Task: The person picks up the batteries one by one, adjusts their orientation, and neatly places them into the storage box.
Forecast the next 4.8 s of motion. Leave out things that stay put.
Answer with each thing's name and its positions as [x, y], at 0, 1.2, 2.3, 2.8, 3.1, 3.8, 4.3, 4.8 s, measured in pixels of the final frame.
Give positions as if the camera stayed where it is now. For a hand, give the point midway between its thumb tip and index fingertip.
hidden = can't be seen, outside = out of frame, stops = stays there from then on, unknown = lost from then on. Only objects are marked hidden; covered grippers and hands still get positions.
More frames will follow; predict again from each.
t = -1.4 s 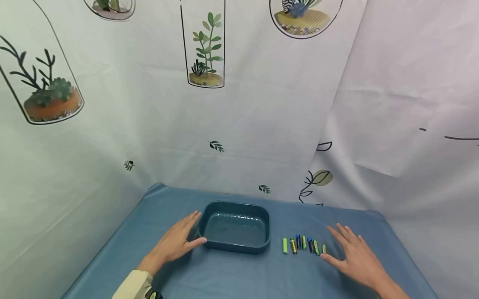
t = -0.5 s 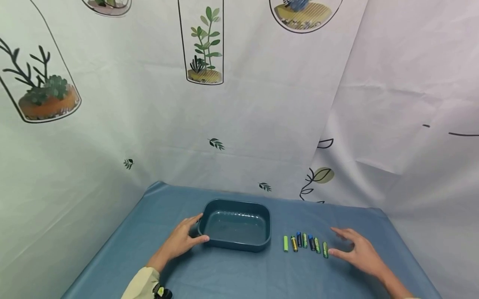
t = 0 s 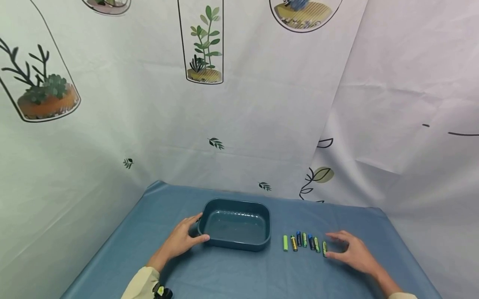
green and black battery: [325, 248] [325, 249] [323, 232] [314, 223] [308, 216] [289, 206] [274, 202] [262, 202]
right hand: [323, 247] [322, 254] [321, 235] [311, 227] [305, 220] [286, 210] [269, 206] [257, 206]

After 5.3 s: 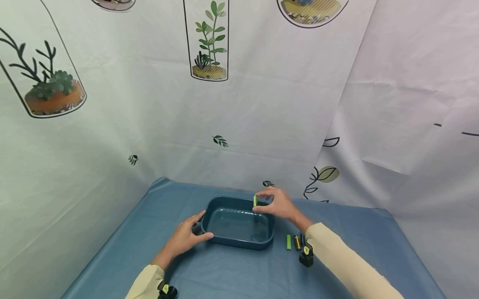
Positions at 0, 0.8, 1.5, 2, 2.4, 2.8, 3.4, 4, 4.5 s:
green and black battery: [255, 201] [238, 203] [226, 207] [222, 208] [220, 208] [218, 210] [217, 213] stops
right hand: [251, 205] [233, 207] [221, 211] [217, 212] [214, 213] [212, 213] [210, 217] [210, 220] [210, 221]

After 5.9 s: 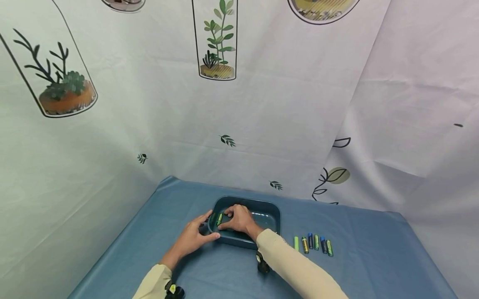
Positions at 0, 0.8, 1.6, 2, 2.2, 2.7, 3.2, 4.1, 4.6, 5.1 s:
right hand: [217, 223] [217, 224] [219, 214] [234, 210] [253, 209] [296, 214] [321, 226] [329, 244] [328, 247] [327, 248]

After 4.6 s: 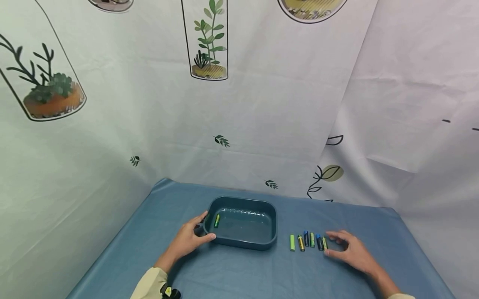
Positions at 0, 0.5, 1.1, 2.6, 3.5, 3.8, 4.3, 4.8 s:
green and black battery: [325, 244] [325, 244] [325, 245] [328, 240] [318, 222] [311, 216] [296, 210] [285, 205]
right hand: [323, 245] [322, 246] [322, 248] [327, 245] [316, 226] [309, 220] [293, 213] [281, 209]

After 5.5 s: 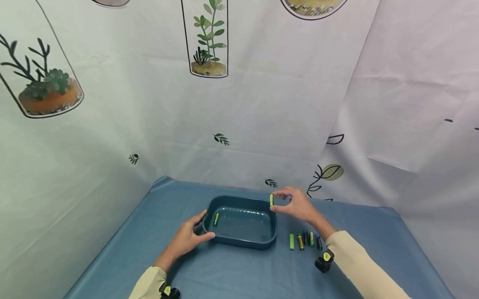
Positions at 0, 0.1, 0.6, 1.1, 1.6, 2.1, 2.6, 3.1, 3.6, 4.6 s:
green and black battery: [272, 200] [270, 200] [261, 200] [256, 200] [247, 203] [239, 205] [234, 207] [229, 208] [227, 210] [224, 214]
right hand: [268, 204] [266, 204] [258, 203] [252, 203] [243, 206] [235, 209] [229, 211] [225, 212] [223, 214] [219, 218]

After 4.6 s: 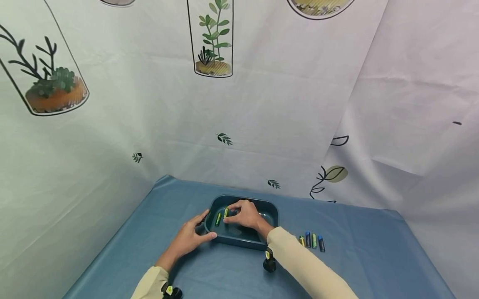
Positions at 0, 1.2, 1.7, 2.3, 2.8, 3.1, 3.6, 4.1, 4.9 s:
right hand: [221, 218] [218, 221] [217, 223] [217, 223] [217, 223] [217, 223] [220, 214] [240, 209] [305, 218]

